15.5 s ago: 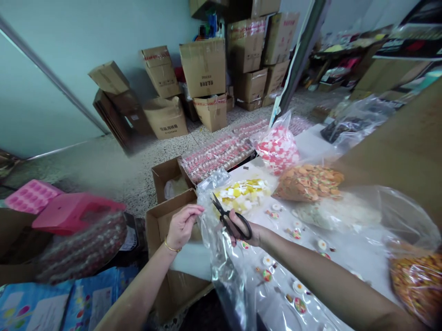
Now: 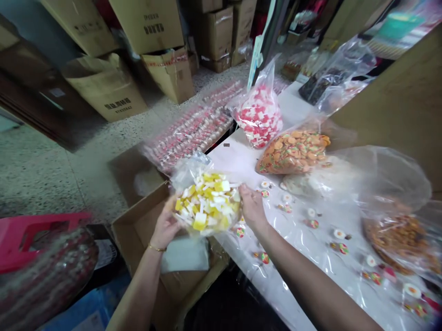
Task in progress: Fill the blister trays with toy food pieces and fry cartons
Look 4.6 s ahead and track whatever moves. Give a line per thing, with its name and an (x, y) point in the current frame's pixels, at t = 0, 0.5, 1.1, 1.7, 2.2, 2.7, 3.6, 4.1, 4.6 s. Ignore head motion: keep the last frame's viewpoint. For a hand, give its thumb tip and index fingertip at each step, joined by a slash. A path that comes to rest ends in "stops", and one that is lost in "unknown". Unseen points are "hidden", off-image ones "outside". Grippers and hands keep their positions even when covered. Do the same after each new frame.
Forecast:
clear bag of yellow and white toy pieces: (207, 201) (213, 190) (193, 209) outside outside (427, 192) (386, 189) (406, 195) (406, 195)
left hand: (186, 220)/(181, 197) (183, 196)/(184, 193) (161, 211)/(160, 211) (394, 297)/(391, 289) outside (426, 189)/(411, 189) (335, 243)/(331, 236) (312, 255)/(307, 253) (300, 251)/(297, 253)
right hand: (241, 184)/(232, 196) (244, 172)/(235, 176) (231, 177)/(223, 192) unknown

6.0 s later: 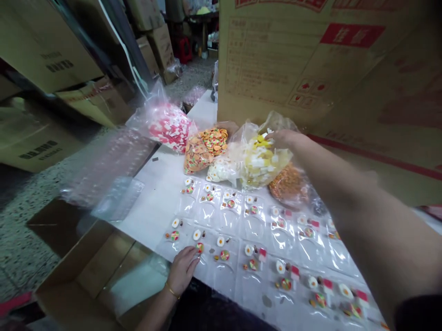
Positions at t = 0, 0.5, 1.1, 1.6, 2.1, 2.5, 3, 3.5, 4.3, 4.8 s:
handful of yellow and white toy pieces: hidden hidden hidden (302, 134) (247, 230) (287, 259) (356, 288) (338, 295) (305, 314) outside
yellow and white toy popsicle: hidden hidden hidden hidden hidden hidden (441, 281) (413, 277) outside (414, 326)
left hand: (198, 257)/(202, 248) (202, 259)/(205, 251) (207, 254)/(210, 247) (229, 199)/(239, 193) (248, 217)/(259, 225) (285, 239)/(295, 248) (353, 269)/(357, 271) (335, 277)/(338, 274) (301, 294)/(308, 291) (303, 312)/(310, 312)

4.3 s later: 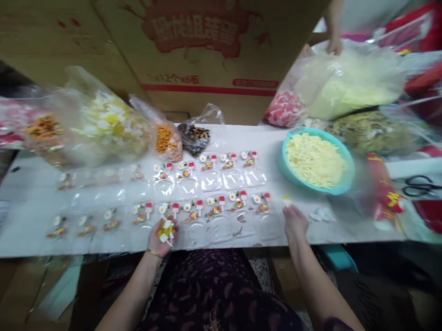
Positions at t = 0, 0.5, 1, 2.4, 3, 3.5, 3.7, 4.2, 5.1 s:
handful of yellow and white toy pieces: (166, 232) (170, 243) (136, 262) (45, 281) (52, 251) (30, 268) (31, 274) (37, 252) (77, 219)
yellow and white toy popsicle: (287, 200) (230, 203) (166, 218) (89, 219) (82, 221) (82, 221) (82, 221) (82, 221) (94, 205)
yellow and white toy popsicle: hidden hidden hidden hidden hidden (68, 230) (74, 222) (69, 220) (69, 220)
left hand: (167, 220)/(172, 216) (165, 231)/(172, 228) (130, 249)/(137, 245) (44, 271)/(54, 264) (45, 245)/(48, 241) (30, 260)/(32, 257) (27, 266)/(29, 263) (36, 241)/(46, 236) (78, 212)/(82, 208)
right hand: (288, 206)/(293, 206) (236, 210)/(239, 204) (173, 224)/(177, 214) (94, 227)/(99, 220) (50, 253)/(60, 244) (65, 230)/(71, 229) (73, 221)/(74, 220) (49, 234)/(50, 233) (80, 213)/(83, 212)

